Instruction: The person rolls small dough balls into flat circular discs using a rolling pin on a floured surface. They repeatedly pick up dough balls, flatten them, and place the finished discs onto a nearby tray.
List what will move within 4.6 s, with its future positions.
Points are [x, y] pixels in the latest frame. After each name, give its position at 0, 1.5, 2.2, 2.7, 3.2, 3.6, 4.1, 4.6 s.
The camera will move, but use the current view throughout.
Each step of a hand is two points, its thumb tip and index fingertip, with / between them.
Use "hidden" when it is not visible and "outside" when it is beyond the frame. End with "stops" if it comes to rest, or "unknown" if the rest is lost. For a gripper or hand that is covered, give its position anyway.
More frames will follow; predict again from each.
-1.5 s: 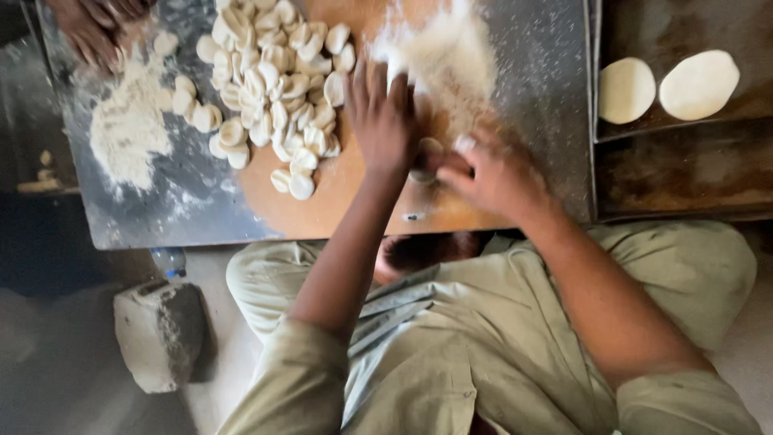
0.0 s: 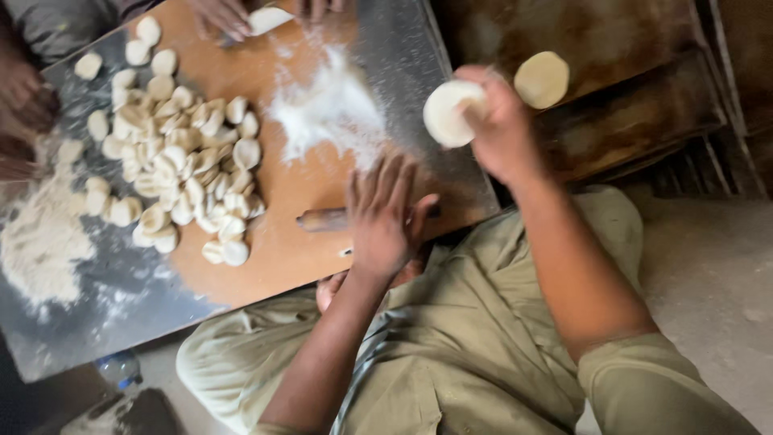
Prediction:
dark wooden rolling pin: [366, 216] [371, 206] [378, 235] [359, 194] [369, 235] [362, 193] [366, 234] hidden
white dough piece: [454, 114] [591, 63] stops
white dough piece: hidden hidden [338, 158] [347, 207] [347, 205] [347, 207] [354, 205] [470, 50]
left hand: [421, 200]/[402, 170] [268, 243]/[268, 223] [339, 175]/[337, 150] [302, 130]/[279, 106] [337, 200]/[331, 189] [314, 145]/[308, 145] [334, 178]/[337, 181] [465, 126]/[464, 104]
right hand: [451, 101]/[455, 70] [390, 223]/[379, 191] [393, 241]/[375, 213] [354, 193]/[367, 160] [390, 243]/[373, 220] [359, 208]/[371, 177] [389, 240]/[374, 221] [390, 231]/[386, 223]

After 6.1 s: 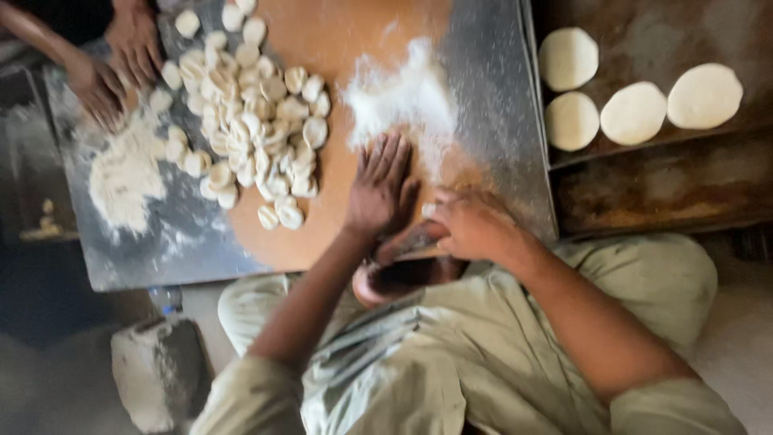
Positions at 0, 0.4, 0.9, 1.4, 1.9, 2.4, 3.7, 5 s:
dark wooden rolling pin: [430, 232] [423, 234] [416, 221] [403, 218] [409, 240] hidden [429, 235] [425, 207]
white dough piece: hidden [400, 204] [400, 201] [388, 204] [391, 211] [639, 39] [638, 57] [638, 57]
white dough piece: hidden hidden hidden hidden hidden hidden [378, 177] [402, 203]
left hand: [418, 179]/[405, 139] [401, 222]/[386, 182] [375, 183]/[372, 161] [366, 181]/[361, 180] [373, 212]/[373, 193] [607, 63]/[645, 29] [374, 174]/[372, 167] [383, 166]/[369, 144]
right hand: [445, 241]/[433, 216] [434, 243]/[431, 213] [434, 235]/[431, 202] [410, 235]/[417, 207] [422, 252]/[415, 222] [451, 249]/[429, 223] [444, 245]/[427, 214] [432, 223]/[436, 189]

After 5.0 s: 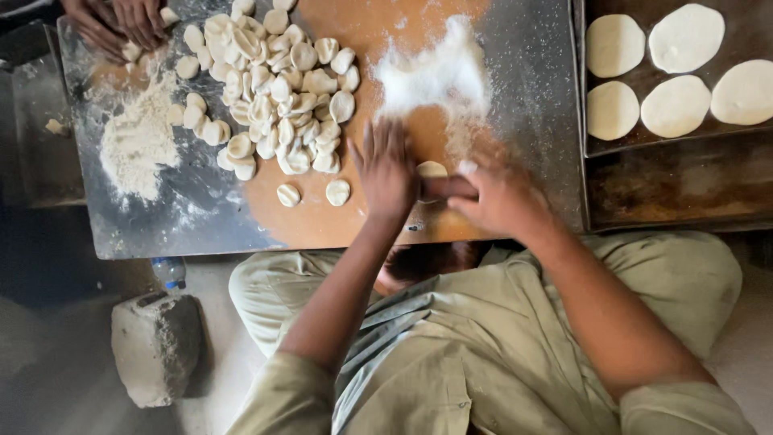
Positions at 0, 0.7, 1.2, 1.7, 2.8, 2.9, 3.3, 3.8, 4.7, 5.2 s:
dark wooden rolling pin: [449, 187] [441, 174] [456, 219] hidden [462, 222] [462, 231] [459, 226] [449, 176] [435, 183] [444, 226]
white dough piece: [430, 180] [417, 183] [427, 185] hidden [763, 31] stops
white dough piece: [338, 192] [338, 192] [338, 192] [338, 192] [457, 135] [457, 138] [452, 140] [427, 189] [411, 190] [421, 194]
left hand: [409, 143]/[397, 119] [407, 121]/[398, 118] [422, 172]/[422, 162] [771, 126]/outside [438, 137]/[448, 118] [451, 141]/[458, 114] [449, 157]/[455, 129] [416, 121]/[384, 88] [403, 117]/[395, 119] [415, 184]/[418, 172]
right hand: [456, 204]/[463, 169] [442, 192]/[458, 167] [477, 221]/[463, 196] [482, 220]/[468, 201] [478, 233]/[460, 204] [482, 231]/[463, 207] [479, 230]/[465, 205] [451, 188]/[462, 162] [434, 198]/[447, 173] [463, 229]/[449, 207]

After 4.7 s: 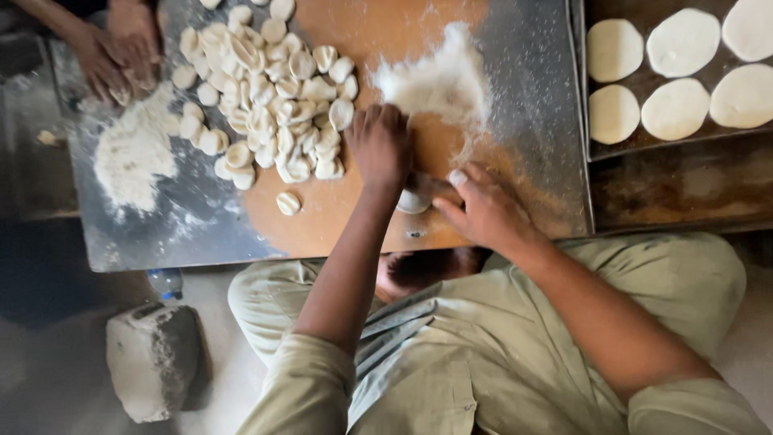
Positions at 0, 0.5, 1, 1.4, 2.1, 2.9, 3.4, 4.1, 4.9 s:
dark wooden rolling pin: [437, 188] [448, 232] [446, 228] [445, 226] [457, 226] [456, 225] [450, 192] [438, 194] [451, 232]
white dough piece: [413, 196] [420, 199] hidden hidden outside stops
white dough piece: [289, 203] [289, 203] [289, 203] [289, 203] [392, 155] [436, 195] [433, 190] [420, 195] [471, 161]
left hand: [403, 123]/[396, 125] [417, 190]/[420, 177] unknown
right hand: [437, 204]/[449, 178] [467, 234]/[453, 212] [473, 231]/[454, 207] [463, 229]/[451, 209] [475, 228]/[460, 200] [467, 233]/[463, 204] [457, 202]/[467, 175] [446, 209]/[455, 184] [480, 181]/[489, 149]

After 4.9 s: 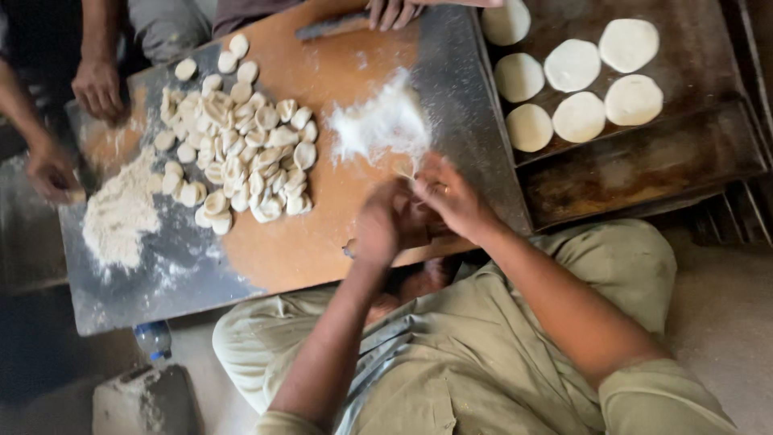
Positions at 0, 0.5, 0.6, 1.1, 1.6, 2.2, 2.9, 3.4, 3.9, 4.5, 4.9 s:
dark wooden rolling pin: [403, 242] [406, 233] [407, 232] [402, 232] [395, 233] [391, 237] [387, 247] [389, 244] [388, 240] [389, 225] [394, 222]
white dough piece: [413, 176] outside outside outside outside outside outside hidden hidden hidden hidden
left hand: [407, 198]/[398, 187] [423, 235]/[410, 210] [423, 235]/[410, 210] [422, 234]/[407, 211] [417, 232]/[405, 213] [414, 233]/[404, 213] [409, 252]/[395, 234] [412, 253]/[399, 232] [363, 253]/[351, 217] [362, 241]/[348, 208] [360, 236]/[344, 205]
right hand: [419, 192]/[426, 164] outside [617, 24]/outside [580, 42]/outside [505, 172]/[542, 152] [504, 182]/[522, 193] [505, 187]/[525, 189] [509, 188]/[525, 188] [505, 183]/[521, 189] [502, 171]/[522, 185] [451, 205]/[458, 193]

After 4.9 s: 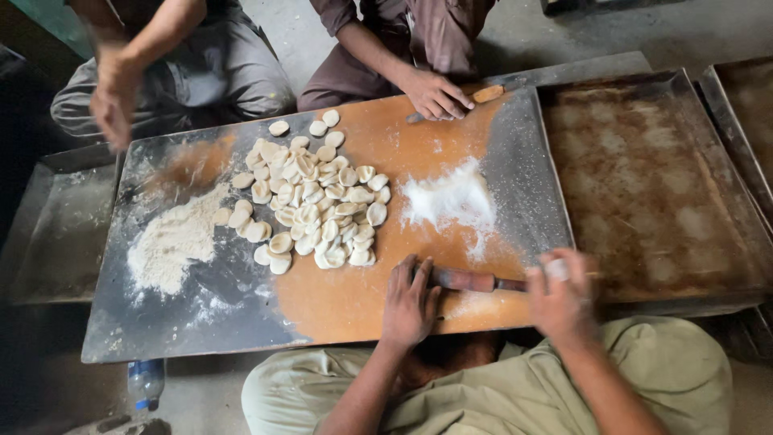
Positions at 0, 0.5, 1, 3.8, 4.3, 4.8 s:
right hand: [532, 272]/[539, 262] [492, 289]/[482, 266] [463, 288]/[476, 256] [472, 285]/[487, 257] stops

